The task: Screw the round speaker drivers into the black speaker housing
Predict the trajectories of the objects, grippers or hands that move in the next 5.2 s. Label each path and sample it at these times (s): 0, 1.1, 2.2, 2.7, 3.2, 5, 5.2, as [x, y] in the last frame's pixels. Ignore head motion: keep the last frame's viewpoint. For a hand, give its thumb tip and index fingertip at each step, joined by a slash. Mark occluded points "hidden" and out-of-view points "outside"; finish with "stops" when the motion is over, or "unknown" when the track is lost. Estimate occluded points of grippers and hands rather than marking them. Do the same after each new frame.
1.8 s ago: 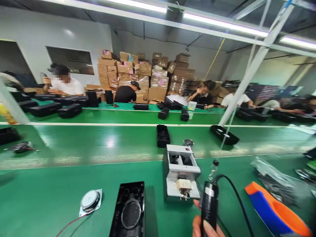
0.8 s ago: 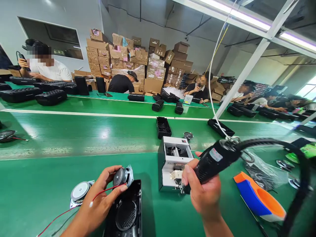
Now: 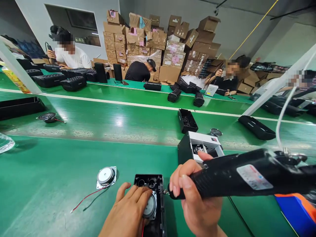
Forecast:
black electric screwdriver: [237, 175] [199, 180] outside [274, 184] hidden outside outside
black speaker housing: [151, 209] [150, 210] hidden [157, 217] [152, 225] [164, 221] [164, 221]
round silver speaker driver: [149, 205] [153, 208] hidden [154, 204] [156, 206] hidden [155, 209]
left hand: [132, 222]/[154, 195] [139, 222]/[157, 198] unknown
right hand: [186, 171]/[200, 154] [161, 184]/[170, 167] [242, 192]/[285, 183] [220, 176]/[239, 165] unknown

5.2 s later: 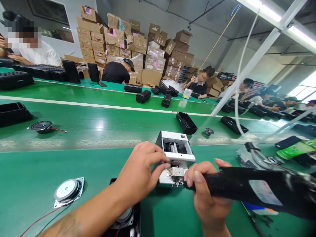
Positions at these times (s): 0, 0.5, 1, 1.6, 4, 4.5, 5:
black electric screwdriver: [247, 186] [229, 201] [198, 212] [157, 227] [228, 222] [267, 196] [218, 184]
black speaker housing: [123, 217] [123, 217] [119, 230] [120, 230] [121, 235] [122, 230] [123, 227]
round silver speaker driver: [68, 191] [68, 191] [68, 191] [68, 191] outside outside outside
left hand: [164, 164]/[170, 166] [141, 165]/[156, 154] outside [113, 231]/[128, 233] outside/[96, 232] unknown
right hand: [197, 169]/[215, 162] [197, 186]/[214, 167] unknown

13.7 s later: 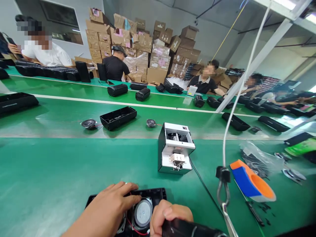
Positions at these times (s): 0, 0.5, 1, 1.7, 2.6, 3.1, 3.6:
black electric screwdriver: [190, 230] [248, 171] [233, 176] hidden hidden [249, 175] [230, 172]
black speaker housing: [128, 214] [135, 212] [141, 211] [143, 214] [142, 210] [141, 207] [141, 205]
round silver speaker driver: [121, 224] [128, 229] [136, 234] outside [135, 234] [138, 229] [141, 224]
round silver speaker driver: [143, 213] [143, 205] [143, 197] [145, 197] [143, 195] [142, 191] [141, 187]
right hand: [164, 236]/[165, 222] [196, 156]/[220, 146] [191, 167]/[209, 155] unknown

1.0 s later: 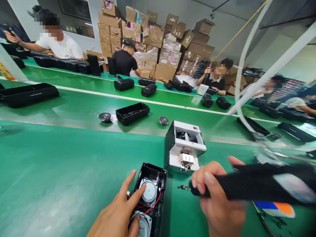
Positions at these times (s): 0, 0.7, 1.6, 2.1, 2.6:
black electric screwdriver: [257, 185] hidden hidden [279, 186] [256, 180]
round silver speaker driver: [140, 227] [142, 230] [140, 226] [143, 222] [145, 218]
round silver speaker driver: [149, 192] [150, 192] [148, 190] [147, 186] [146, 182]
left hand: [129, 211]/[146, 186] outside/[144, 186] [141, 228]/[144, 187] unknown

